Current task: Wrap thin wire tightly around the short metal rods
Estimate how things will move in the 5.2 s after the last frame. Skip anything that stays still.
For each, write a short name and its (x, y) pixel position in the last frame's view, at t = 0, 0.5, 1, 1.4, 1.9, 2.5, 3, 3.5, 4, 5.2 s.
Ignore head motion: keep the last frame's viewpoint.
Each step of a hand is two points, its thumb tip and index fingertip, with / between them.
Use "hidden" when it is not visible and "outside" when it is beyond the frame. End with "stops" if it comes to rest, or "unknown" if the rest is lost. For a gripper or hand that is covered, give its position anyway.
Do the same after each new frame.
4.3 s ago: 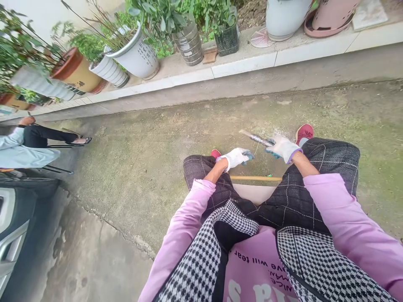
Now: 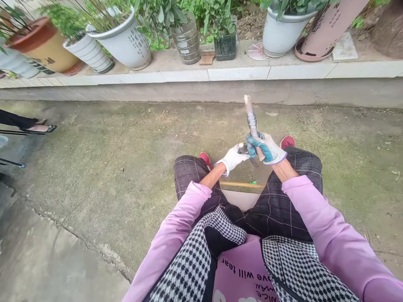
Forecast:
short wire-wrapped metal rod: (253, 124) (256, 128) (264, 116) (271, 109) (262, 119) (244, 139) stops
short wire-wrapped metal rod: (248, 155) (211, 146) (270, 152) (254, 147) (236, 127) (231, 117) (233, 124) (247, 128) (226, 130) (224, 116)
left hand: (252, 160)/(248, 154) (223, 129)/(218, 126) (271, 158)/(267, 154) (256, 152)/(254, 149) (257, 120)/(249, 122) (241, 109)/(243, 104) (236, 130)/(237, 129) (249, 130)/(244, 132) (235, 132)/(232, 129) (235, 108)/(232, 105)
right hand: (243, 141)/(250, 139) (252, 133)/(256, 130) (265, 127)/(269, 125) (267, 122)/(273, 119) (238, 116)/(245, 118) (252, 109)/(253, 115) (245, 122)/(241, 126) (250, 122)/(249, 125) (243, 132)/(243, 135) (233, 126)/(236, 130)

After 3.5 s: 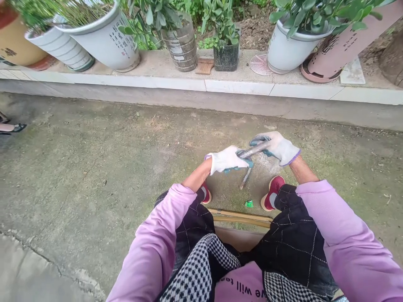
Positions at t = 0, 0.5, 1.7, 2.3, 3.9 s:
short wire-wrapped metal rod: (248, 154) (225, 153) (223, 138) (230, 129) (251, 155)
left hand: (251, 158)/(245, 159) (234, 154)/(232, 154) (236, 131)/(233, 126) (241, 136)/(236, 139) (239, 168)/(237, 166)
right hand: (252, 146)/(249, 148) (244, 157)/(243, 160) (232, 151)/(236, 154) (232, 153)/(234, 156) (254, 146)/(251, 149)

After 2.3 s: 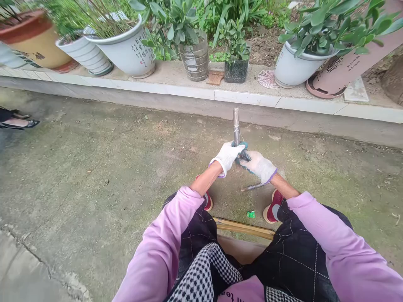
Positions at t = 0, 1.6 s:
short wire-wrapped metal rod: (237, 137) (257, 163)
left hand: (248, 144)/(243, 147) (245, 175)/(243, 173)
right hand: (237, 160)/(240, 163) (260, 154)/(257, 157)

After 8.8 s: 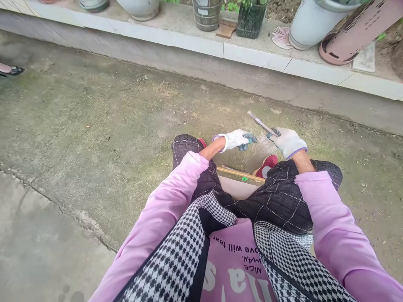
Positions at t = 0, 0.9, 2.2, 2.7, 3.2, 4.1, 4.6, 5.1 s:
short wire-wrapped metal rod: (266, 128) (261, 143) (264, 125) (265, 124) (267, 124) (262, 134) (250, 154) (262, 132)
right hand: (265, 138)/(270, 139) (263, 150)/(265, 150) (260, 136)/(262, 135) unknown

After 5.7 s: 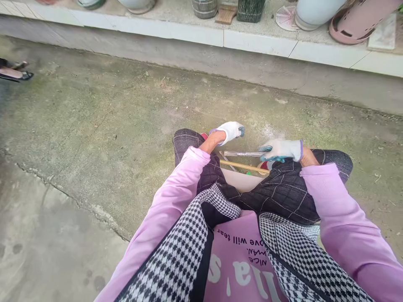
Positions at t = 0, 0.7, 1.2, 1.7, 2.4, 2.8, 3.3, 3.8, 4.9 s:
short wire-wrapped metal rod: (249, 154) (264, 122) (264, 139) (256, 138) (266, 117) (264, 119) (263, 121) hidden (261, 121)
left hand: (239, 136)/(241, 138) (242, 137)/(246, 140) (243, 138)/(247, 141) (240, 137)/(242, 138) (246, 139)/(252, 141) (241, 136)/(247, 138) (245, 140)/(251, 141) (242, 141)/(246, 143) unknown
right hand: (260, 160)/(261, 159) (265, 140)/(261, 136) (267, 146)/(269, 145) (261, 150)/(261, 147) (263, 131)/(265, 129) unknown

